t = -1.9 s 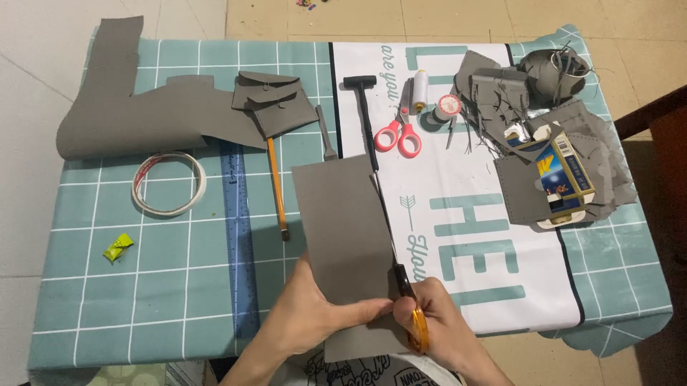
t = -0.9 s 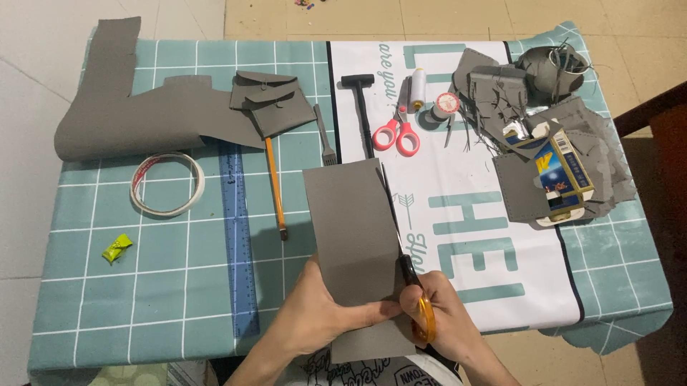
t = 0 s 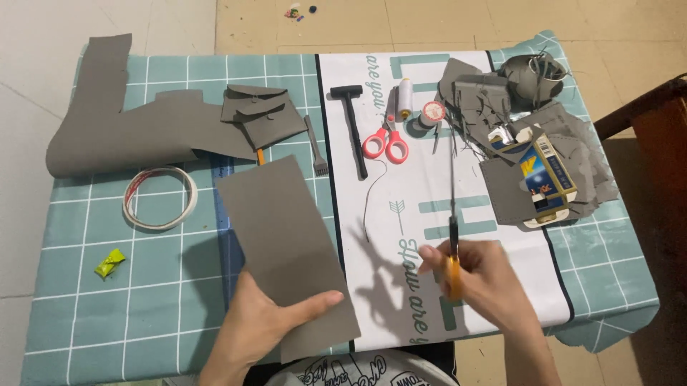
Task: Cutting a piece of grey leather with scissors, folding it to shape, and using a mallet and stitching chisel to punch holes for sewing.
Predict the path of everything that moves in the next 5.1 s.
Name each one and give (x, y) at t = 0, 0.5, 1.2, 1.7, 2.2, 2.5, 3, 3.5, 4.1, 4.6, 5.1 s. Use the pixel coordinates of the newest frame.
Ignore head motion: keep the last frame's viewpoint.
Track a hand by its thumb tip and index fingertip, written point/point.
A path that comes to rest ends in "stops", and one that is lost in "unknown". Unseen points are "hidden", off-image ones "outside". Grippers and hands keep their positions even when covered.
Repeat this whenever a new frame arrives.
rectangular grey leather piece: (287, 253) (245, 267) (283, 259) (313, 224) (284, 233) (277, 259) (335, 237) (332, 232) (343, 173) stops
orange-handled scissors: (454, 234) (454, 217) (451, 232) stops
left hand: (334, 295)/(310, 258) (296, 297)/(265, 269) (330, 301)/(289, 261) (353, 265)/(310, 203) (338, 269)/(301, 225) (338, 287)/(306, 253) (277, 251)/(270, 215) (262, 256)/(277, 227) (276, 187)/(273, 170) (272, 178)/(282, 170) (269, 182)/(276, 167)
right hand: (424, 250)/(421, 278) (451, 248)/(475, 255) (381, 223)/(380, 222) (511, 125)/(509, 118) (420, 218)/(395, 207) (360, 298)/(354, 293) (412, 220)/(412, 216) (418, 218)/(398, 215) (421, 168)/(420, 157) (425, 155)/(420, 153) (425, 163)/(422, 155)

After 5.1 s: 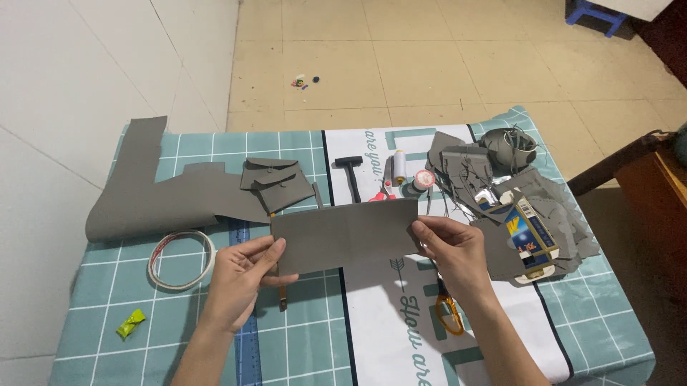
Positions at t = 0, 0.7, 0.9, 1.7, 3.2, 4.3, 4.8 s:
rectangular grey leather piece: (346, 236) (349, 236) (349, 237) (349, 239) (344, 265) (339, 287) (359, 310)
left hand: (280, 248)/(286, 232) (284, 246)/(290, 232) (284, 246)/(290, 232) (283, 248)/(292, 249) (281, 273)/(297, 257) (330, 276)/(343, 279) (343, 264)/(346, 263)
right hand: (417, 227)/(414, 219) (414, 232)/(415, 222) (416, 233)/(416, 221) (417, 234)/(418, 226) (411, 249)/(410, 236) (392, 248)/(387, 249) (394, 266)/(390, 261)

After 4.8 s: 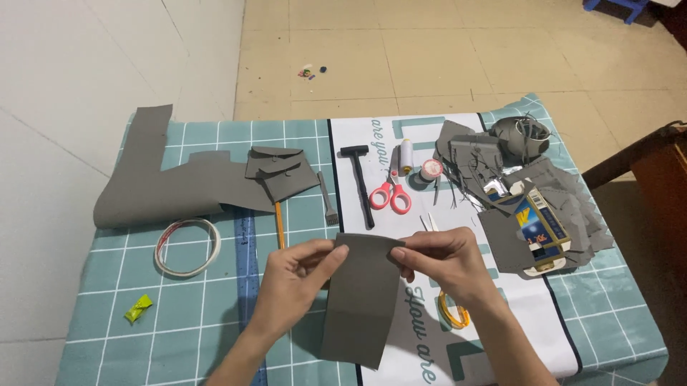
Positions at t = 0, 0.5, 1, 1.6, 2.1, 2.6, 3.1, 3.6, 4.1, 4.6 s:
rectangular grey leather piece: (361, 300) (363, 300) (377, 326) (359, 336) stops
left hand: (344, 253)/(348, 253) (339, 245)/(341, 232) (336, 270)/(338, 265) (323, 275)/(322, 258) (322, 269)/(326, 265) (320, 268)/(326, 265) (326, 290)/(339, 274) (339, 323)/(342, 302) (352, 333)/(345, 318) (351, 336)/(346, 313)
right hand: (396, 256)/(393, 251) (392, 248)/(389, 249) (376, 259)/(378, 260) (364, 268)/(366, 265) (364, 269)/(367, 260) (364, 268)/(362, 257) (367, 281)/(361, 256) (369, 280)/(362, 262) (359, 269)/(351, 250) (361, 257)/(356, 257)

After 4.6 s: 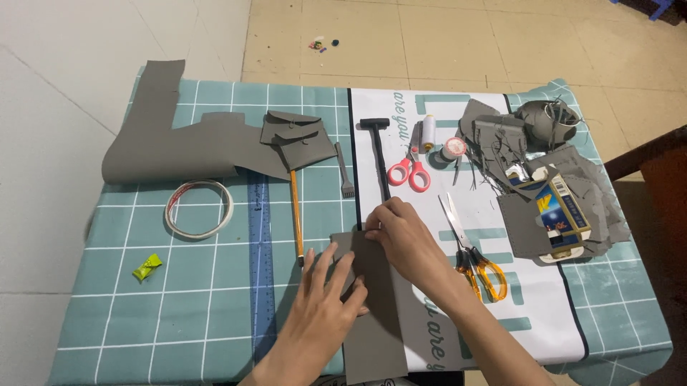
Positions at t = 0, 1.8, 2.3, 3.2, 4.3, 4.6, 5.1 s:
rectangular grey leather piece: (371, 309) (364, 315) (374, 303) (376, 303) (365, 255) (362, 255) (367, 258)
left hand: (362, 307)/(359, 285) (366, 272)/(369, 218) (324, 257)/(390, 234) (366, 321)/(388, 232) (369, 269)/(360, 231) (368, 256)/(361, 235) (374, 262)/(369, 242)
right hand: (376, 231)/(371, 230) outside/(404, 360) (406, 257)/(397, 262) (398, 257)/(397, 254) (398, 249)/(397, 244) (400, 252)/(400, 236) (406, 248)/(406, 232)

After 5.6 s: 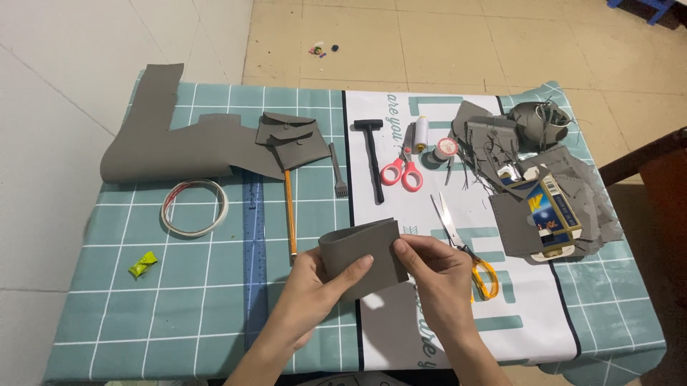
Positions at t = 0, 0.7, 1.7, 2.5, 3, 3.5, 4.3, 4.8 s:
rectangular grey leather piece: (363, 258) (365, 261) (367, 266) (359, 263) (346, 314) (389, 290) (370, 290) (375, 295)
left hand: (367, 258)/(370, 246) (370, 263)/(374, 249) (371, 270)/(375, 256) (362, 270)/(364, 248) (269, 252)/(341, 215) (353, 326)/(345, 261) (304, 298)/(313, 275) (300, 307)/(309, 290)
right hand: (398, 246)/(395, 239) (411, 241)/(397, 238) (407, 249)/(400, 251) (411, 251)/(412, 246) (431, 318)/(410, 326) (454, 278)/(457, 264) (451, 297)/(438, 283) (463, 293)/(439, 284)

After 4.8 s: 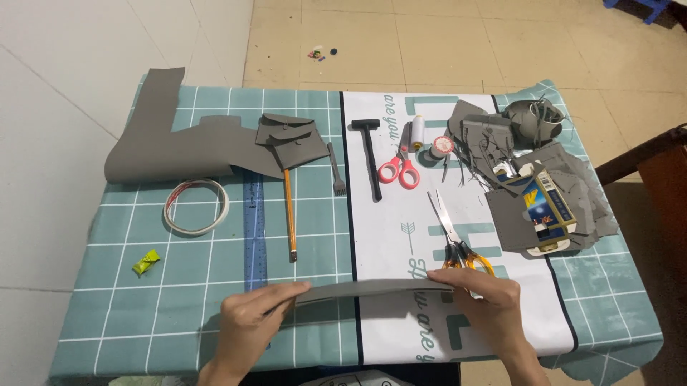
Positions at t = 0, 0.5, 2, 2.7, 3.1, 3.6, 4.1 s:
rectangular grey leather piece: (370, 288) (364, 272) stops
left hand: (298, 301)/(306, 284) (305, 286)/(294, 262) (317, 307)/(301, 262) (323, 309)/(300, 263) (362, 315)/(373, 283) (369, 305)/(380, 270) (371, 303)/(376, 266)
right hand: (458, 286)/(434, 277) (430, 270)/(432, 252) (430, 294)/(429, 273) stops

